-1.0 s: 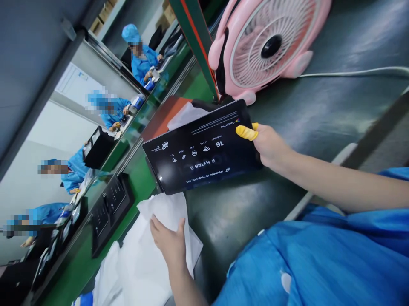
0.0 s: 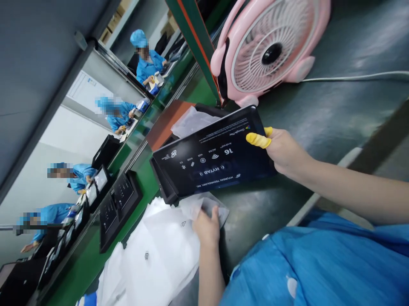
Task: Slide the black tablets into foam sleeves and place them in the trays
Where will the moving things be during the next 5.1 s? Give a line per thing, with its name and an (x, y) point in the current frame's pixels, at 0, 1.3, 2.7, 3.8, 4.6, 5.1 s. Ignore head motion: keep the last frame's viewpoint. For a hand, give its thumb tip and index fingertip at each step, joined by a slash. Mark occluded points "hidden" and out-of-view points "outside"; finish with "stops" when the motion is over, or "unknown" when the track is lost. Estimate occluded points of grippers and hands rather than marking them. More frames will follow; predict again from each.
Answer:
black tablet: (213, 155) (207, 194) (189, 210) (177, 177) (176, 161) (177, 156)
translucent foam sleeve: (189, 234) (172, 241) (194, 217) (177, 175) (176, 159) (177, 154)
tablet in a foam sleeve: (194, 124) (194, 124) (194, 124) (194, 124) (194, 124) (215, 117)
left hand: (211, 205)/(204, 206) (160, 214)/(164, 212) (209, 195)/(209, 199) (155, 175)/(155, 175) (161, 161)/(161, 164) (201, 164)/(197, 165)
right hand: (239, 136)/(245, 137) (226, 185)/(228, 184) (206, 187)/(209, 189) (136, 122)/(138, 118) (205, 178)/(206, 181) (206, 179)/(213, 181)

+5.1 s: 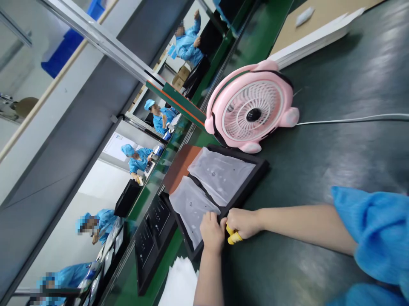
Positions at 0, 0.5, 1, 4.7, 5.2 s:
black tablet: (194, 209) (182, 191) (172, 176) (170, 182) (170, 182)
translucent foam sleeve: (194, 207) (182, 190) (172, 176) (170, 182) (170, 182)
black tray: (210, 194) (192, 180) (180, 166) (180, 172) (180, 172)
tablet in a foam sleeve: (220, 174) (201, 164) (185, 154) (184, 160) (184, 160)
left hand: (221, 219)/(217, 220) (201, 194)/(198, 196) (186, 174)/(183, 177) unknown
right hand: (230, 242)/(238, 243) (221, 211)/(223, 213) (224, 217)/(228, 222) (243, 305)/(237, 302) (220, 215)/(213, 210)

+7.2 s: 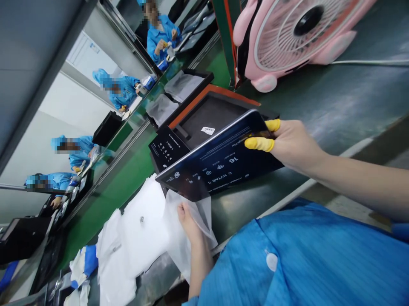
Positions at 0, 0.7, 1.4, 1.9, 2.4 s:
black tablet: (220, 160) (210, 182) (193, 192) (181, 212) (183, 186)
translucent foam sleeve: hidden (163, 230) (171, 208) (190, 204) (182, 189)
right hand: (246, 151)/(245, 140) (217, 168)/(221, 164) (196, 175)/(198, 176) (191, 184)/(193, 185) (177, 140)/(167, 122)

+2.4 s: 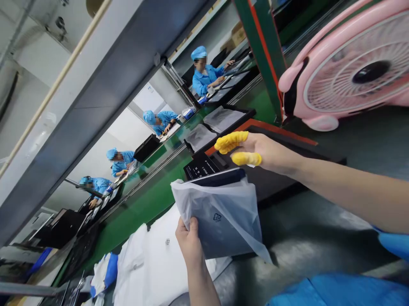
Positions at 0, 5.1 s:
black tablet: (224, 214) (236, 159)
translucent foam sleeve: (220, 217) (236, 159)

